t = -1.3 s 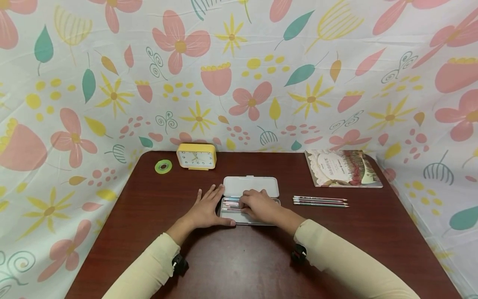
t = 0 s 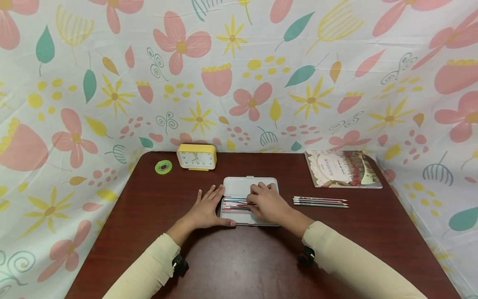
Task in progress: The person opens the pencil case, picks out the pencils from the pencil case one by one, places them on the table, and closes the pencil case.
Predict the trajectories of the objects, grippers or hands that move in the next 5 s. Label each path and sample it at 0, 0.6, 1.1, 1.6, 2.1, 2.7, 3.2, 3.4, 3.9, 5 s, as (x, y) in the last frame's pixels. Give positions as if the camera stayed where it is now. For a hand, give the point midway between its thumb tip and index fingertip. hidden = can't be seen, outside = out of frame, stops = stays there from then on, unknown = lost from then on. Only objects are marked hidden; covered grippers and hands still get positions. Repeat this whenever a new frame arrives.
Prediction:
dark striped pencil: (258, 205) (292, 200) (316, 202) (323, 206) stops
right hand: (256, 206) (288, 202) (311, 204) (318, 208) (319, 208) (317, 208) (295, 204) (284, 202) (275, 202) (272, 201)

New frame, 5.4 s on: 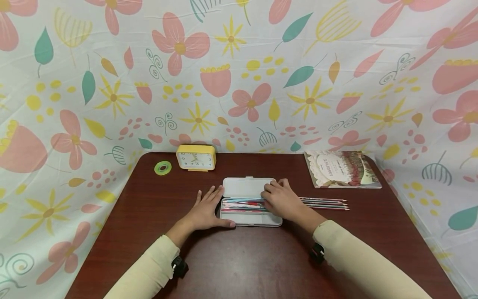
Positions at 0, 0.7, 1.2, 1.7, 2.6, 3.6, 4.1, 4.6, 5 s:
light blue pencil: (250, 200) (250, 199) (250, 199) (259, 196) (314, 202) (322, 210) stops
right hand: (271, 200) (252, 200) (246, 202) (257, 198) (310, 204) (318, 210) (316, 209) (287, 206) (275, 209)

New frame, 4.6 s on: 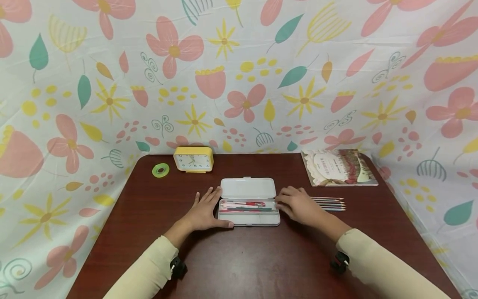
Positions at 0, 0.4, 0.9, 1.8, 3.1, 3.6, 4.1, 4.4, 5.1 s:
teal striped pencil: (249, 209) (249, 209) (249, 209) (248, 208) (254, 199) (294, 203) (318, 209) stops
right hand: (284, 205) (273, 209) (269, 212) (246, 211) (266, 200) (296, 204) (319, 212) stops

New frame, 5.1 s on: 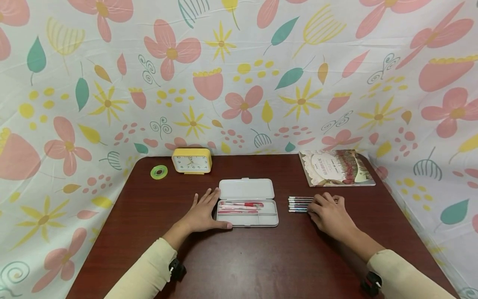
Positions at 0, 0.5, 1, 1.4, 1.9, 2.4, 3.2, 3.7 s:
right hand: (317, 213) (317, 213) (292, 215) (275, 217) (270, 213) (264, 183) (264, 190) (254, 208)

